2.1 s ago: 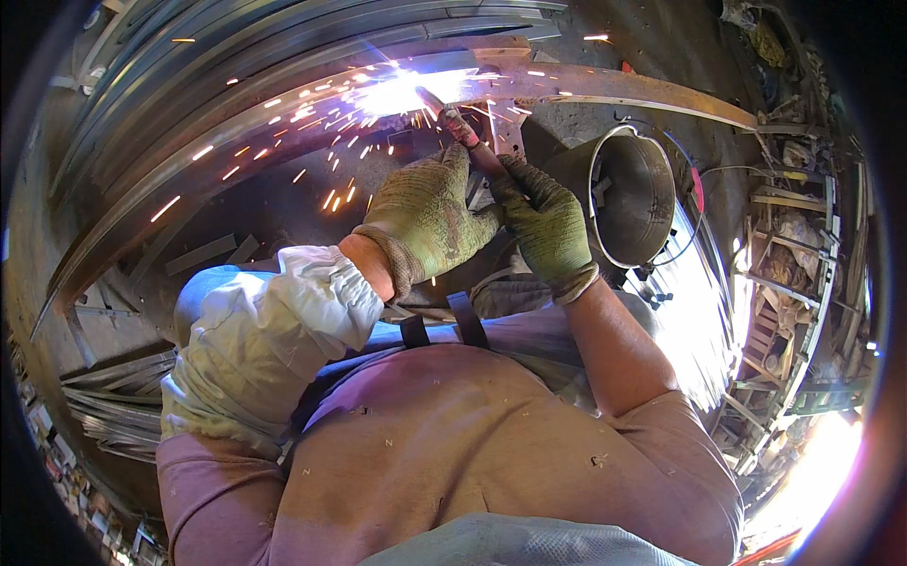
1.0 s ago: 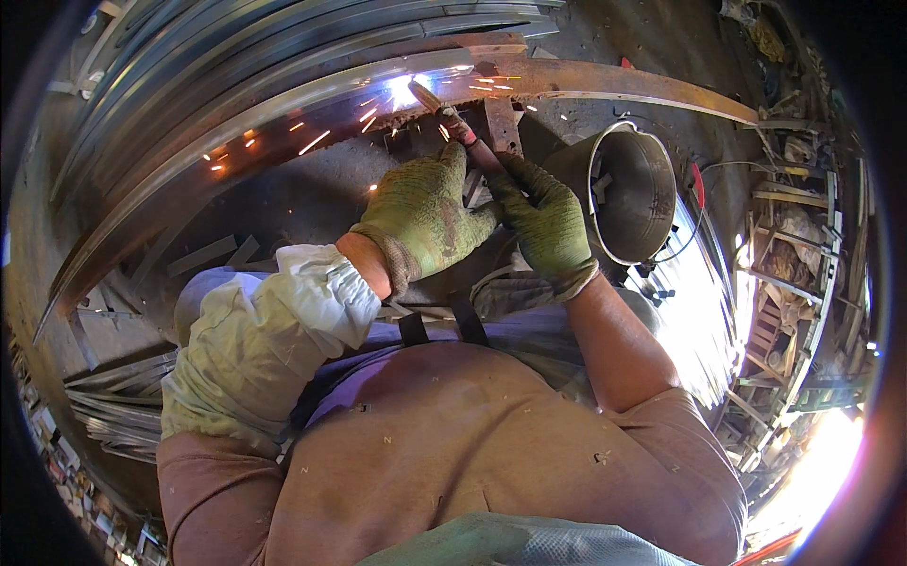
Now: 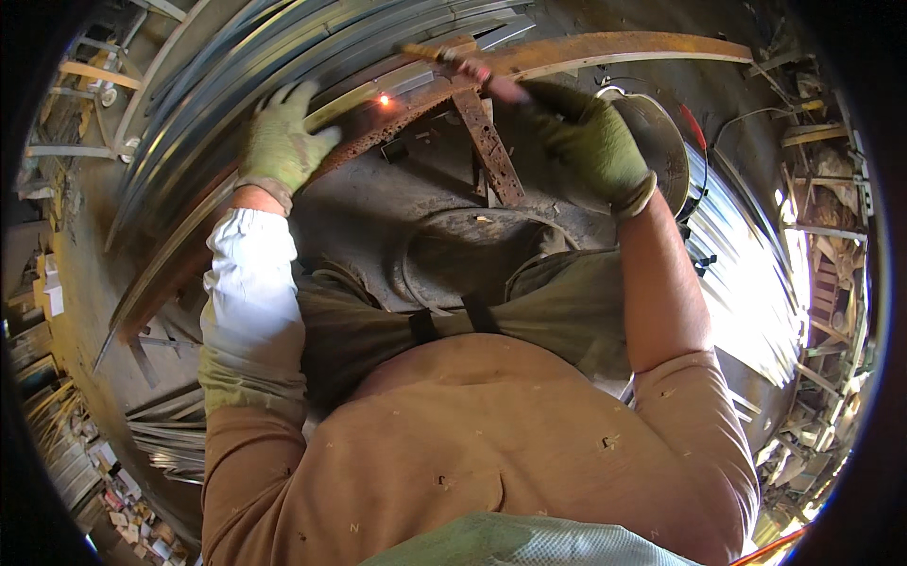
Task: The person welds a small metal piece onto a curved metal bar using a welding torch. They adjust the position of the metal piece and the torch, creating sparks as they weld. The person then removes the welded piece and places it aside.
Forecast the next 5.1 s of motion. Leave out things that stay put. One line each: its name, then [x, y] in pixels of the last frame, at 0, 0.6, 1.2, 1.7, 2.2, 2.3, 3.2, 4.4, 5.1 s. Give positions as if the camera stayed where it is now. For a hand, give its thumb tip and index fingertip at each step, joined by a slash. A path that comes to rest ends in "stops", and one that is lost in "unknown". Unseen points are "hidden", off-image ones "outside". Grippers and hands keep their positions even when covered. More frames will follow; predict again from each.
red-handled welding torch: [490, 82] [528, 45] [535, 42] [529, 44] [523, 47] [522, 49] [477, 120] [468, 115] [467, 114]
long curved silver metal bar: [238, 175] [240, 196] [245, 174] [249, 166] [254, 169] [255, 167] [251, 157] stops
left hand: [330, 131]/[314, 85] [321, 150]/[307, 130] [318, 149]/[301, 119] [316, 133]/[306, 103] [320, 136]/[306, 95] [322, 134]/[304, 92] [485, 203]/[470, 120] [486, 190]/[465, 120] [482, 190]/[464, 116]
right hand: [519, 124]/[511, 100] [549, 76]/[548, 64] [555, 71]/[553, 57] [551, 76]/[548, 65] [549, 73]/[540, 63] [545, 77]/[541, 65] [503, 143]/[506, 120] [502, 141]/[501, 130] [500, 139]/[501, 130]

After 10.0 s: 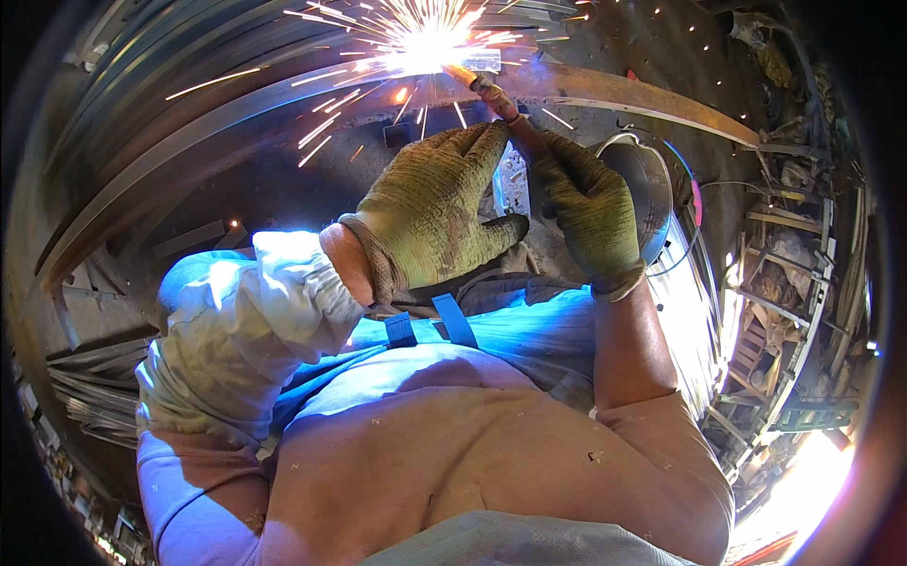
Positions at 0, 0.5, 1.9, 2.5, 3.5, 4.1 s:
red-handled welding torch: [516, 122] [516, 121] [511, 115] [518, 111] [584, 98] [577, 99]
left hand: [513, 225]/[510, 134] [515, 224]/[509, 131] [512, 217]/[507, 132] [494, 211]/[507, 120] [320, 95]/[315, 67] [317, 88]/[333, 51]
right hand: [536, 161]/[533, 144] [538, 157]/[534, 139] [536, 155]/[533, 139] [539, 146]/[538, 126] [601, 150]/[596, 123] [595, 149]/[589, 126]

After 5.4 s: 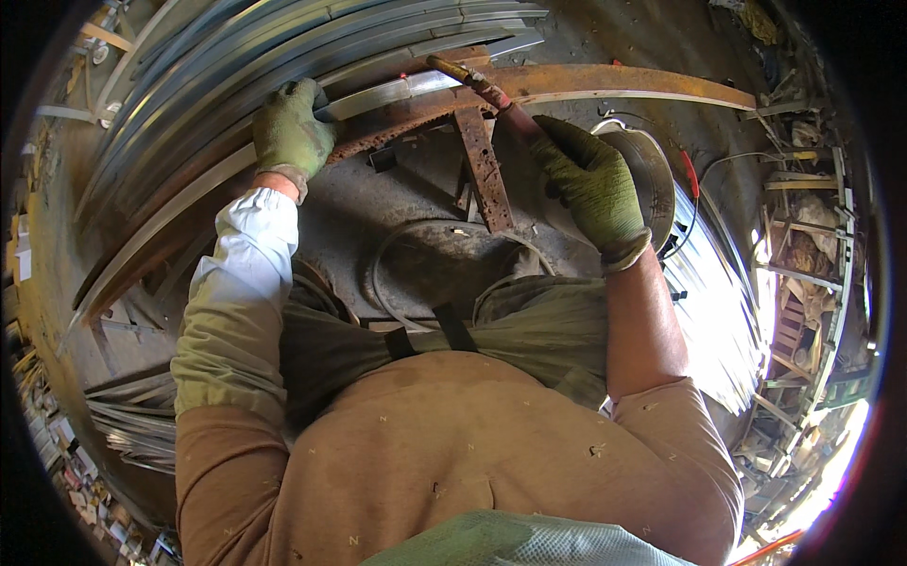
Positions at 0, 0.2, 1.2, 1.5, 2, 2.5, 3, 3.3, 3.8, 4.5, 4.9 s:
red-handled welding torch: [509, 109] [508, 111] [502, 117] [502, 121] [497, 131] [502, 137] [521, 112] [554, 113] [568, 131] [552, 129] [548, 128]
long curved silver metal bar: [249, 154] [249, 153] [248, 155] [248, 154] [246, 154] [248, 161] [239, 170] [245, 173] [274, 140] [293, 130] [294, 130]
left hand: [324, 119]/[322, 103] [325, 119]/[322, 101] [331, 119]/[324, 95] [338, 122]/[322, 99] [378, 133]/[370, 89] [370, 177]/[373, 133] [236, 202]/[222, 165] [239, 192]/[230, 163] [270, 153]/[273, 118] stops
right hand: [538, 146]/[532, 125] [536, 151]/[531, 130] [528, 151]/[527, 131] [528, 155]/[525, 133] [523, 166]/[518, 139] [532, 175]/[526, 149] [552, 155]/[544, 130] [576, 160]/[570, 139] [592, 178]/[589, 152] [577, 166]/[572, 148] [571, 160]/[569, 145]

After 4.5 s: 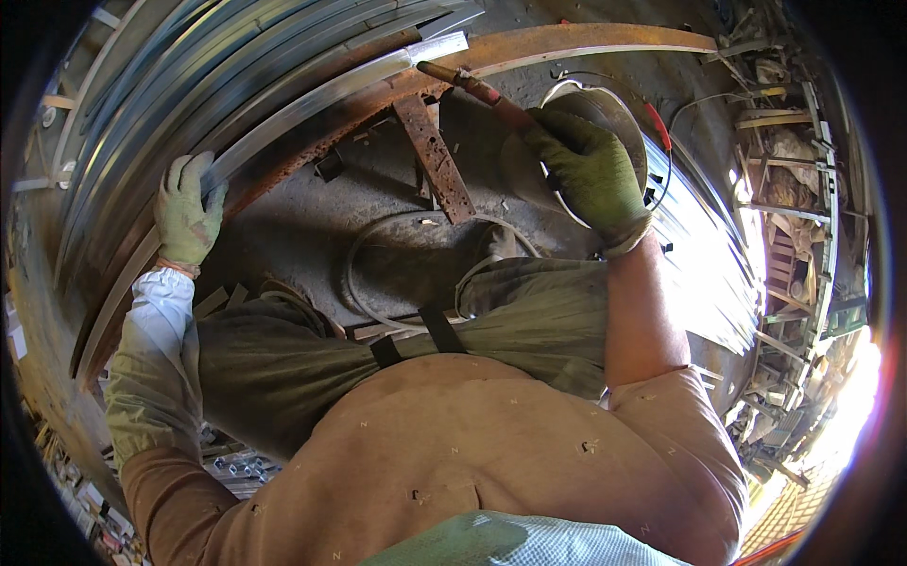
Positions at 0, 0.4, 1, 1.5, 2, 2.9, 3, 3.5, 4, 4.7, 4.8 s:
red-handled welding torch: [500, 103] [495, 102] [491, 101] [490, 99] [491, 98] [490, 97] [490, 97] [489, 95] stops
right hand: [533, 138]/[525, 119] [525, 133]/[522, 117] [521, 135]/[517, 116] [523, 132]/[518, 113] [522, 133]/[520, 114] [522, 132]/[513, 115] [522, 134]/[514, 117] [521, 129]/[516, 112] [518, 128]/[511, 115] stops

